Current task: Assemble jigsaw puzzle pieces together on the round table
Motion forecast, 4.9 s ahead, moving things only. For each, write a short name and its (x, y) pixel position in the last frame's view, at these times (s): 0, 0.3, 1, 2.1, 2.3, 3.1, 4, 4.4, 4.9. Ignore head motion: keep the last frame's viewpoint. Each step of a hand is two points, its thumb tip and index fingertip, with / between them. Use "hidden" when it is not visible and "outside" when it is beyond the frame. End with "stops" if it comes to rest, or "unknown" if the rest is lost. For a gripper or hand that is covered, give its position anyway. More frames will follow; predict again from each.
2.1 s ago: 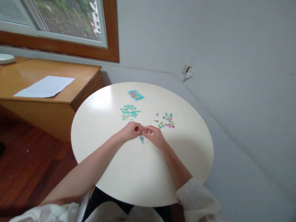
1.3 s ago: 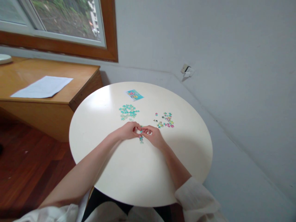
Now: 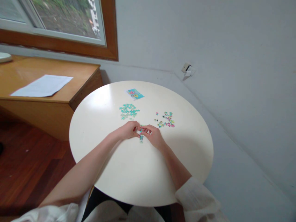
left hand: (140, 137)/(139, 132) (140, 137)/(139, 133) (140, 137)/(139, 132) (140, 137)/(142, 135) stops
right hand: (142, 133)/(139, 129) (141, 133)/(139, 129) (145, 130)/(141, 128) (144, 129)/(141, 129) stops

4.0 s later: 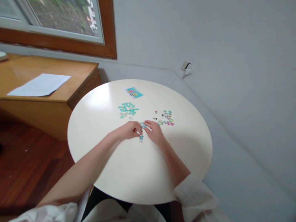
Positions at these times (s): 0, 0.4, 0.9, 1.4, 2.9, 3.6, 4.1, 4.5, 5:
left hand: (140, 136)/(141, 135) (140, 135)/(142, 135) (140, 135)/(141, 133) (141, 134)/(141, 132) (140, 134)/(144, 133) (136, 130)/(143, 133) (136, 127)/(142, 127) stops
right hand: (144, 127)/(141, 124) (146, 127)/(141, 124) (145, 127)/(141, 124) (145, 127)/(141, 124) (145, 127)/(141, 124) (145, 127)/(140, 124) (147, 126)/(141, 123) (147, 137)/(141, 122) (147, 138)/(140, 123)

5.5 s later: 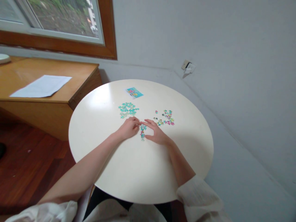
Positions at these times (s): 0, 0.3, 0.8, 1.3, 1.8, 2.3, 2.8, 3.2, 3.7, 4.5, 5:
left hand: (136, 126)/(141, 126) (133, 127)/(141, 127) (132, 128)/(144, 126) (133, 128)/(144, 125) (134, 129)/(144, 127) (134, 129)/(144, 126) (132, 127)/(142, 122) (132, 125)/(141, 121) stops
right hand: (146, 136)/(140, 123) (151, 130)/(144, 120) (160, 124)/(154, 120) (160, 119)/(163, 120) (166, 117)/(170, 121) (179, 114)/(181, 122) (191, 117)/(187, 123) (191, 118)/(187, 122) (186, 116)/(185, 121) (179, 116)/(181, 120) (179, 115)/(181, 123)

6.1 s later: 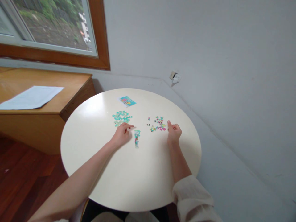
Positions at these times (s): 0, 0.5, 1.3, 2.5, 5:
right hand: (169, 121)/(172, 129) (171, 121)/(169, 126) (165, 123)/(169, 128) (168, 123)/(168, 124) (161, 127)/(160, 126)

